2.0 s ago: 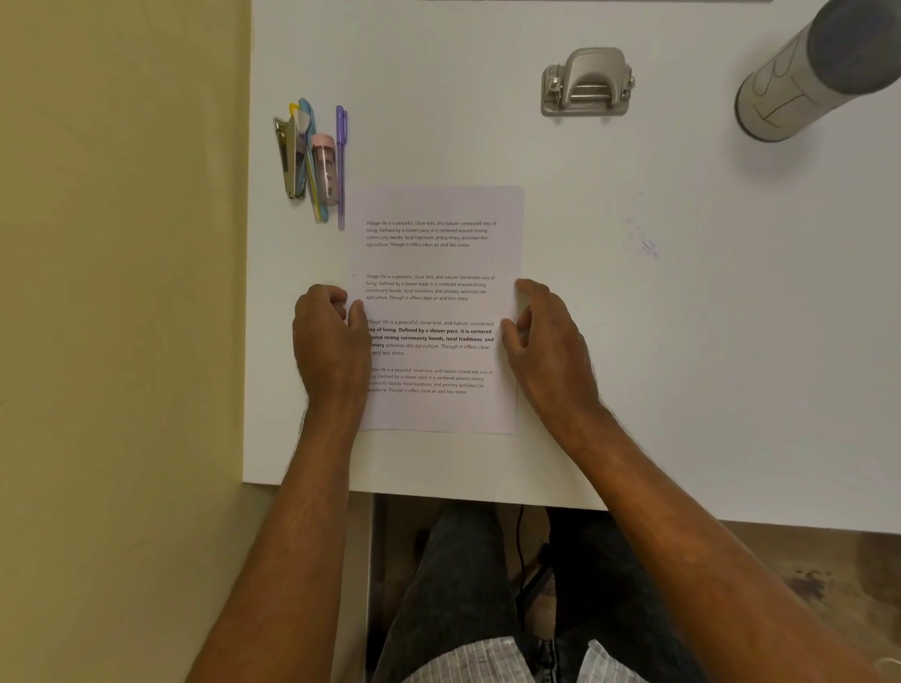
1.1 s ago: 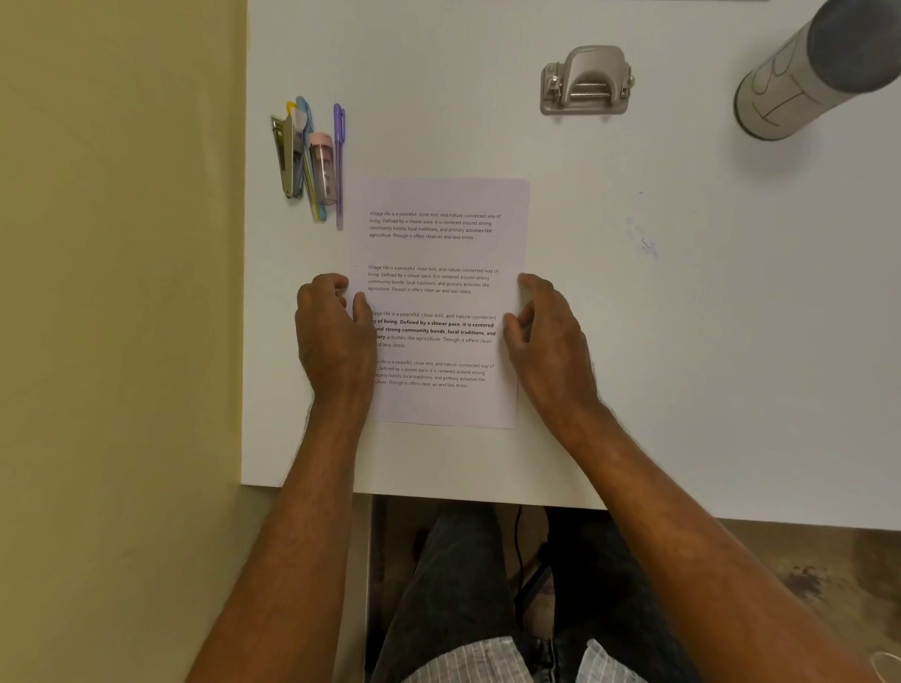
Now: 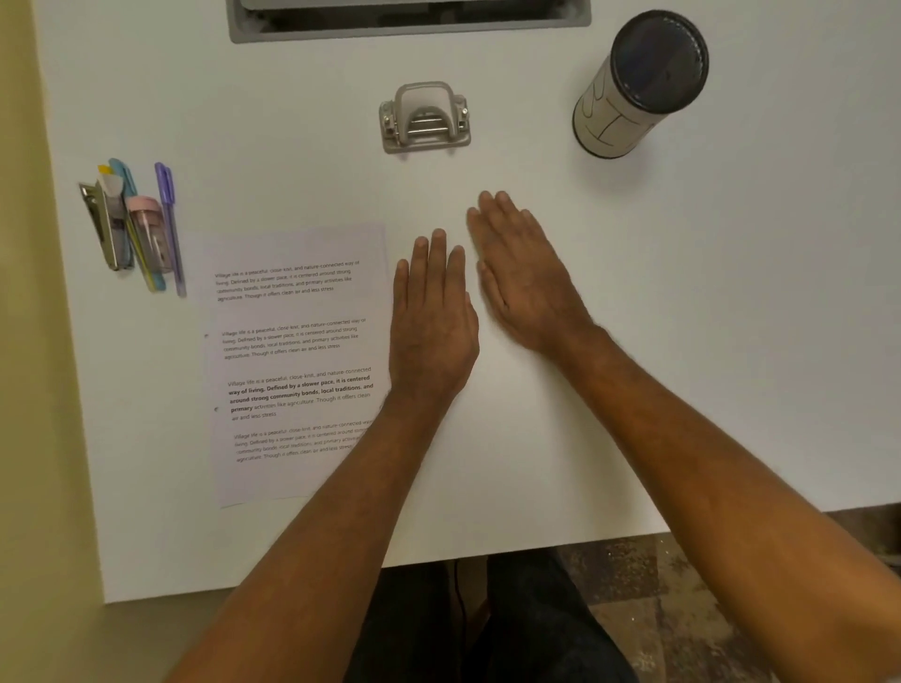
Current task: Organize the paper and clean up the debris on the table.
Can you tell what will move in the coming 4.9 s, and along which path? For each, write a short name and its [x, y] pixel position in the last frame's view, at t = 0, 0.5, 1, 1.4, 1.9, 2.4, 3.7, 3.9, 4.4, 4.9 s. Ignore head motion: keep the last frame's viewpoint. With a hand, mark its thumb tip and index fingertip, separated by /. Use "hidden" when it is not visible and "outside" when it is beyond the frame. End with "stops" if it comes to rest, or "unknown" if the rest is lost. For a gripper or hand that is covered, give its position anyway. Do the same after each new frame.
left hand: [454, 295]/[448, 252] [453, 292]/[447, 249] [454, 292]/[448, 249] [551, 155]/[523, 102] [677, 127]/[619, 22] [682, 115]/[614, 28] [463, 293]/[467, 252] [462, 292]/[466, 253] [462, 292]/[468, 254] [511, 241]/[492, 194]
right hand: [490, 260]/[485, 210] [541, 305]/[517, 277] [536, 298]/[522, 301] [620, 194]/[626, 174] [681, 58]/[654, 50] [693, 24]/[667, 27] [520, 317]/[502, 278] [547, 325]/[516, 301] [545, 318]/[531, 318] [584, 244]/[587, 226]

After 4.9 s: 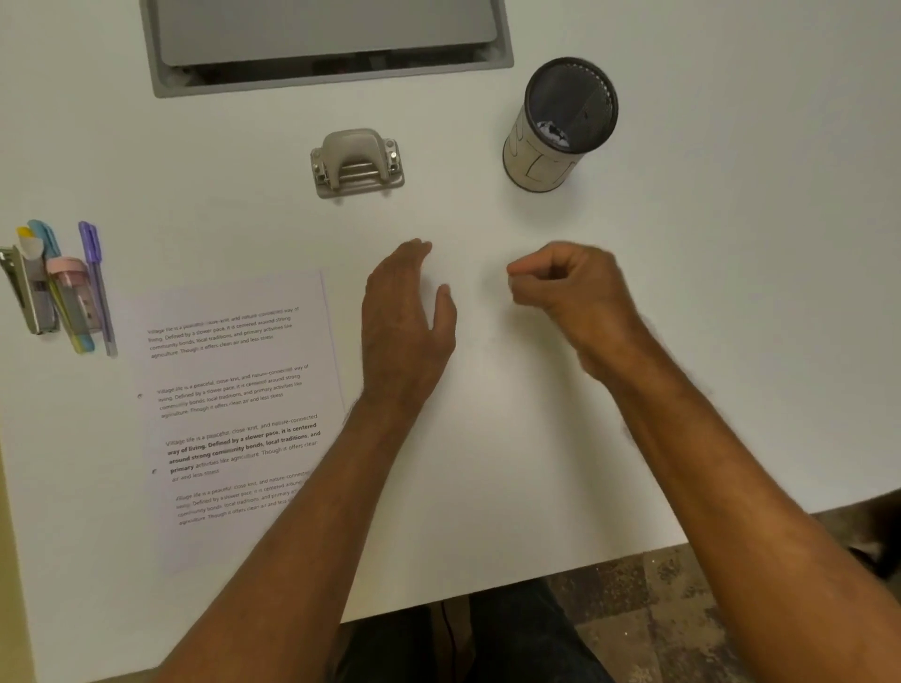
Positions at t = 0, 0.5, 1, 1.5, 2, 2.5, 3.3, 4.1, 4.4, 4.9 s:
left hand: [447, 281]/[424, 236] [577, 173]/[511, 83] [572, 155]/[519, 86] [434, 282]/[421, 241] [425, 341]/[417, 299] [416, 342]/[414, 302] [419, 342]/[417, 300] [565, 176]/[504, 99] [573, 170]/[519, 94] [543, 175]/[499, 107]
right hand: [515, 281]/[515, 265] [588, 90]/[571, 77] [585, 86]/[575, 73] [548, 277]/[540, 245] [459, 357]/[487, 307] [501, 375]/[472, 348] [506, 320]/[502, 312] [588, 78]/[569, 70] [583, 67]/[567, 60] [572, 70]/[572, 56]

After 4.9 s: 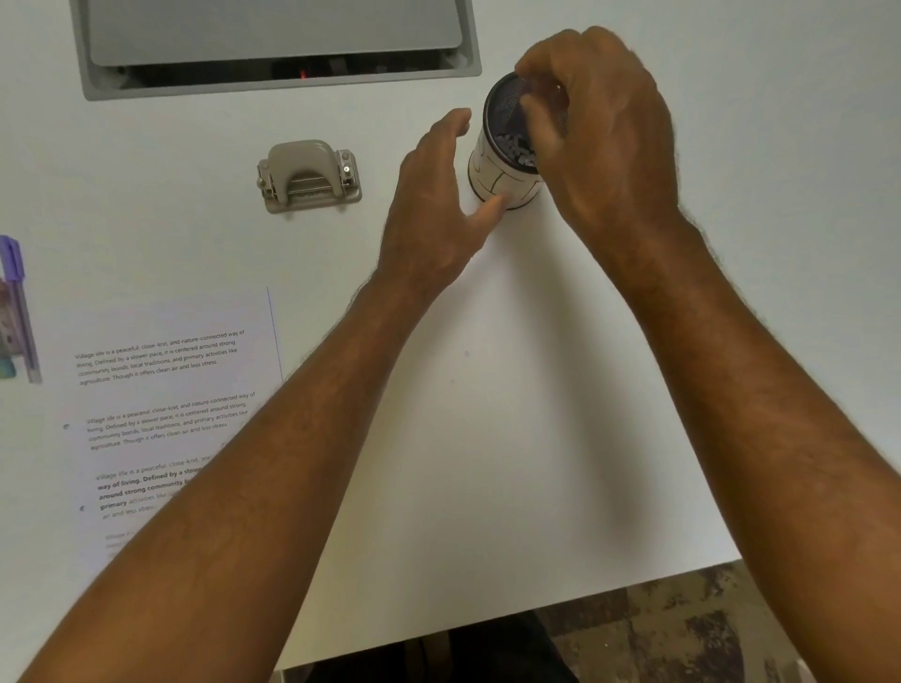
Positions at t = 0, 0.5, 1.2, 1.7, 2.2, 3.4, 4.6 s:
left hand: [507, 195]/[460, 119] [388, 358]/[377, 310] [378, 373]/[371, 325] [378, 373]/[369, 324] [377, 373]/[369, 325] [441, 265]/[415, 207] [367, 350]/[356, 301]
right hand: [530, 86]/[533, 69] [482, 353]/[493, 303] [457, 380]/[491, 328] [418, 388]/[453, 337] [419, 360]/[437, 334] [570, 149]/[563, 161] [459, 348]/[458, 313]

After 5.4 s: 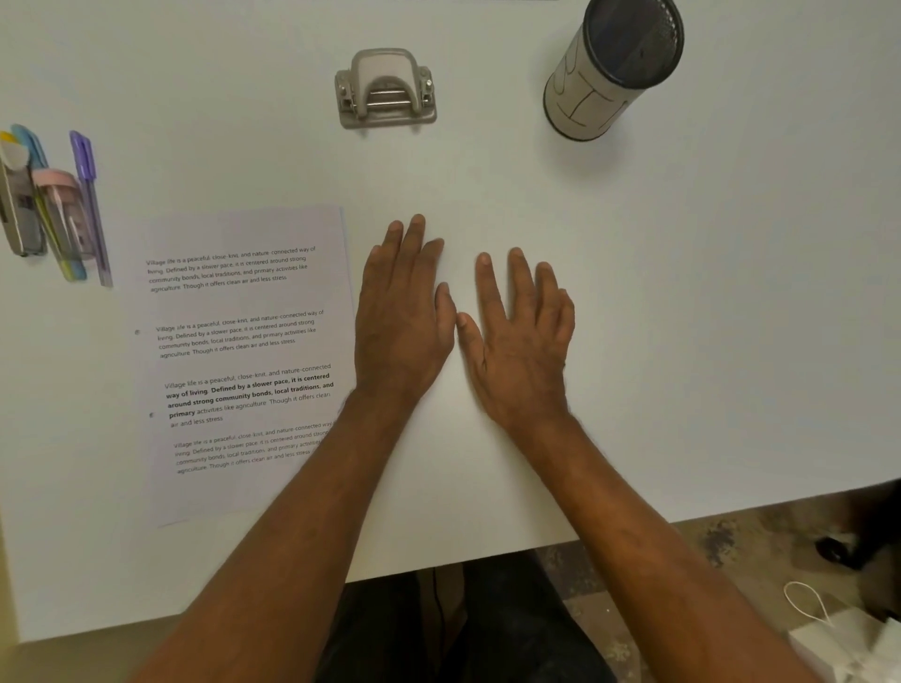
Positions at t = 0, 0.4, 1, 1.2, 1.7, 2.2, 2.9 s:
left hand: [432, 283]/[425, 238] [433, 283]/[426, 239] [432, 284]/[426, 238] [434, 284]/[429, 240] [473, 201]/[469, 155] [557, 121]/[541, 60] [535, 125]/[522, 66]
right hand: [469, 312]/[497, 261] [490, 321]/[507, 274] [518, 285]/[505, 285] [544, 273]/[527, 270] [689, 32]/[673, 32] [669, 15]/[655, 3] outside

